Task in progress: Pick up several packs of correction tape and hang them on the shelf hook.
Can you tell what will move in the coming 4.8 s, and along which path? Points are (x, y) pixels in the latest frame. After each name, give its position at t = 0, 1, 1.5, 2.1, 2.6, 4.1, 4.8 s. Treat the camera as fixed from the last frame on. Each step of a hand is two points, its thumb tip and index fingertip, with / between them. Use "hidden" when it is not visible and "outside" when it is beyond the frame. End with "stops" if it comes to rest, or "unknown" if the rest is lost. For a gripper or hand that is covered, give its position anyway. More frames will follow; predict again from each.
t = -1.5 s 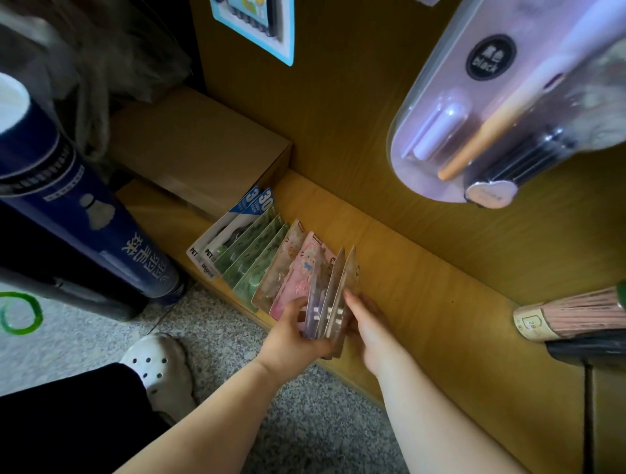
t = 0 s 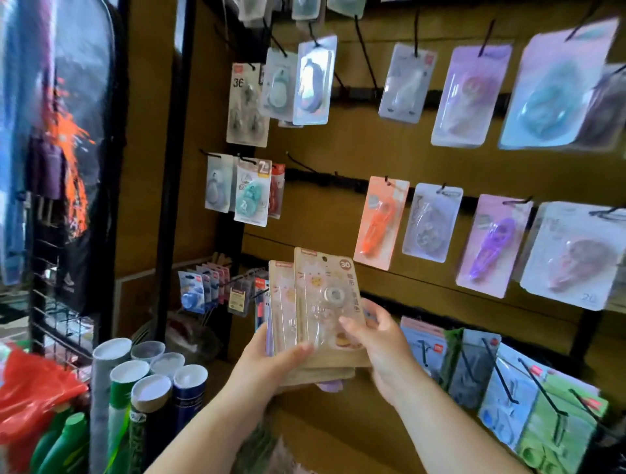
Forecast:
beige cartoon correction tape pack: (331, 307) (336, 197) (328, 200) (323, 204) (322, 197) (331, 207) (337, 191)
beige cartoon correction tape pack: (291, 321) (276, 218) (253, 219) (248, 228) (249, 224) stops
purple cartoon correction tape pack: (270, 327) (257, 237) (239, 238) (232, 245) stops
left hand: (322, 342)/(302, 313) (286, 261)/(276, 242) (266, 260)/(254, 242) (258, 264)/(247, 248) stops
right hand: (338, 313)/(346, 298) (356, 206)/(353, 206) (347, 211)/(343, 211) (341, 215)/(337, 212) (341, 208)/(336, 207) (350, 219)/(345, 218) (327, 252)/(325, 261)

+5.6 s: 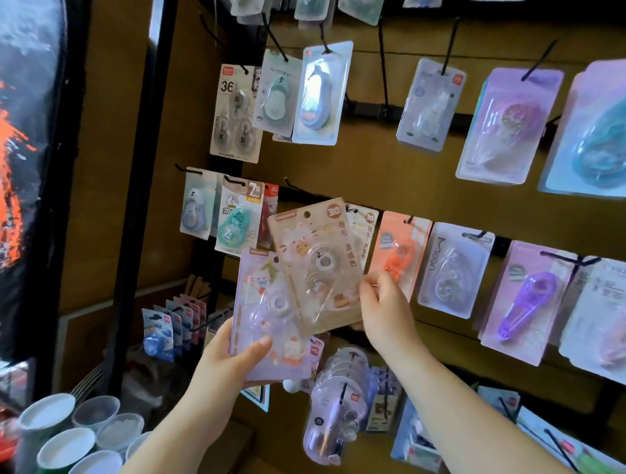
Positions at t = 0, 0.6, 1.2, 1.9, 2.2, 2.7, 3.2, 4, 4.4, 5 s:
beige cartoon correction tape pack: (319, 266) (345, 253) (346, 251) (355, 235) (355, 235) hidden hidden hidden hidden hidden
purple cartoon correction tape pack: (271, 315) (268, 320) (274, 323) (294, 309) (312, 282) (338, 256) (339, 259) (343, 247) stops
left hand: (271, 333)/(266, 311) (265, 336)/(257, 315) (271, 341)/(265, 319) (288, 329)/(283, 306) (306, 300)/(301, 286) (327, 265)/(318, 267) (329, 269)/(321, 275) (314, 290)/(297, 289) outside outside
right hand: (360, 272)/(353, 276) (383, 264)/(378, 271) (375, 263)/(369, 267) (323, 285)/(319, 297) (341, 260)/(340, 271) (368, 237)/(368, 251) (368, 244)/(368, 259) (366, 274)/(364, 286) (352, 412)/(348, 429) outside

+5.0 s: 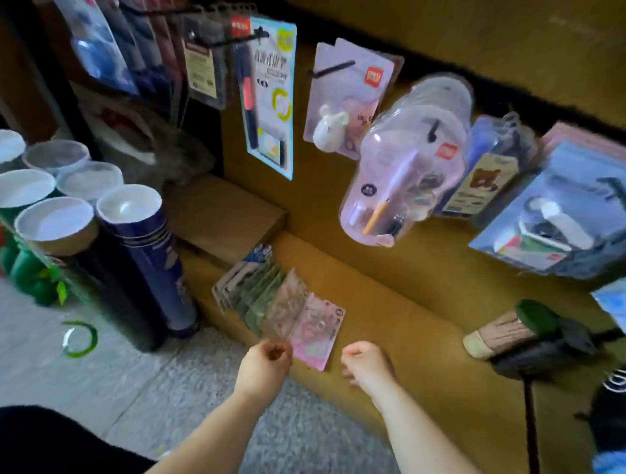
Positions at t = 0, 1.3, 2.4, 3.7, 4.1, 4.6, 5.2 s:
pink cartoon correction tape pack: (317, 330) (310, 354) (293, 320) (267, 346) hidden hidden hidden
beige cartoon correction tape pack: (286, 305) (286, 305) (283, 305) (242, 294) (209, 177) hidden outside
green panda correction tape pack: (264, 303) (264, 303) (270, 305) (205, 318) (71, 200) hidden hidden
left hand: (282, 350)/(290, 359) (293, 376)/(294, 374) (288, 330)/(264, 313) (254, 359)/(250, 333) (246, 388)/(270, 230) unknown
right hand: (342, 356)/(333, 359) (309, 344)/(316, 330) (291, 325)/(307, 307) (291, 341)/(296, 311) (306, 232)/(407, 141) unknown

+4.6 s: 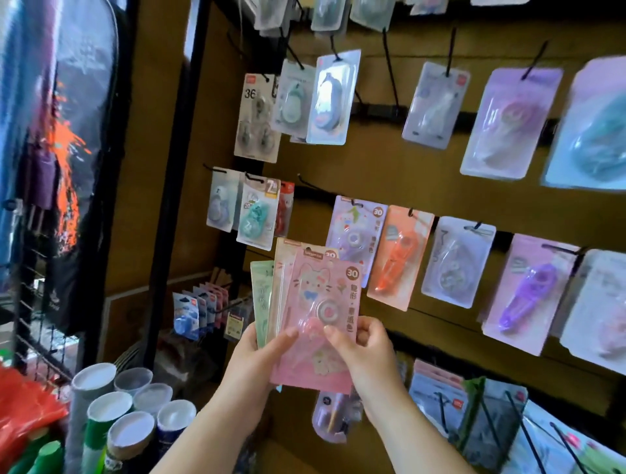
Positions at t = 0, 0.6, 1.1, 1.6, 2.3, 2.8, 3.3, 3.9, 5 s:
pink cartoon correction tape pack: (319, 320) (328, 249) (341, 233) (350, 235) (355, 225) stops
beige cartoon correction tape pack: (284, 293) (276, 253) (272, 244) (271, 242) (272, 239) (303, 245) (320, 241) (348, 241) (332, 217)
green panda correction tape pack: (262, 298) (244, 257) (236, 250) (235, 247) (236, 243) (265, 249) (274, 251) (275, 270) (261, 243)
left hand: (301, 332)/(295, 308) (274, 280)/(269, 270) (263, 269)/(256, 260) (261, 268)/(255, 258) (263, 267)/(257, 255) (291, 277)/(284, 261) (290, 277)/(288, 262) (277, 287)/(279, 277) (263, 260)/(264, 251)
right hand: (321, 320)/(344, 319) (335, 258)/(350, 250) (349, 239)/(364, 233) (355, 237)/(363, 239) (336, 277)/(338, 281) (331, 252)/(325, 260) (343, 246)/(336, 248) (372, 245)/(366, 252) (311, 277)/(320, 304)

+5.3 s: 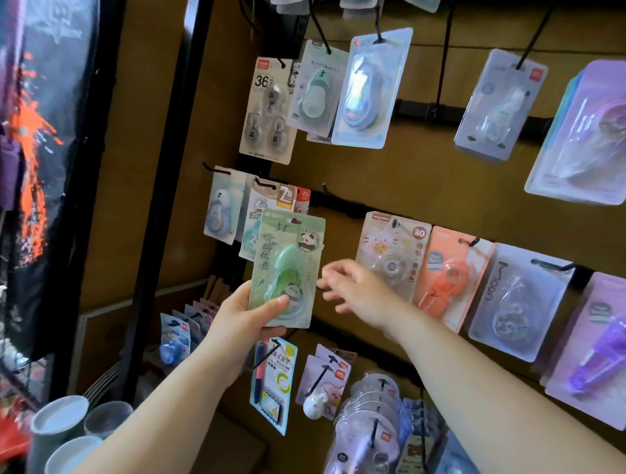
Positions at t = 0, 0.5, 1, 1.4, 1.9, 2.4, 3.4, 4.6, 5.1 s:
green panda correction tape pack: (287, 269) (308, 241) (310, 226) (317, 235) (330, 235) stops
left hand: (287, 295)/(288, 280) (298, 266)/(270, 234) (297, 253)/(276, 220) (303, 256)/(284, 230) (319, 256)/(300, 238) (296, 322)/(299, 318) outside outside outside
right hand: (320, 267)/(313, 270) (332, 225)/(328, 238) (336, 212)/(331, 224) (340, 221)/(336, 232) (351, 223)/(349, 237) (334, 287)/(342, 280) outside outside outside

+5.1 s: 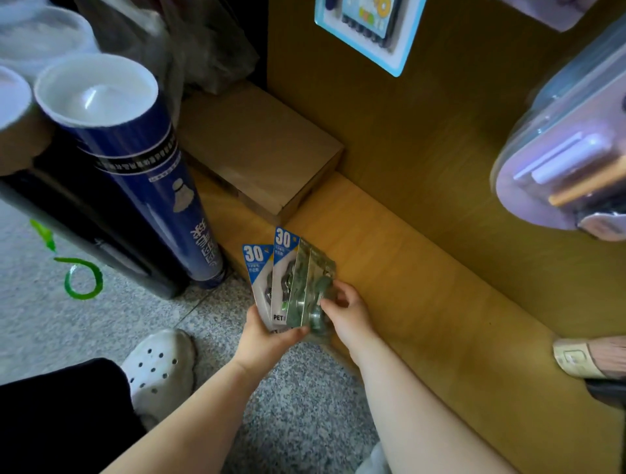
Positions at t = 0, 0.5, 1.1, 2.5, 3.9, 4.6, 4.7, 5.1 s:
green panda correction tape pack: (301, 286) (288, 285) (292, 286) hidden hidden hidden hidden hidden
blue and white correction tape pack: (285, 277) (276, 264) (284, 266) hidden hidden hidden hidden hidden
blue and white correction tape pack: (261, 281) (253, 267) (266, 268) hidden hidden hidden hidden hidden
left hand: (308, 330)/(278, 307) (283, 294)/(246, 281) (302, 305)/(296, 285) unknown
right hand: (317, 297)/(325, 279) (297, 291)/(322, 268) (301, 298)/(324, 267) unknown

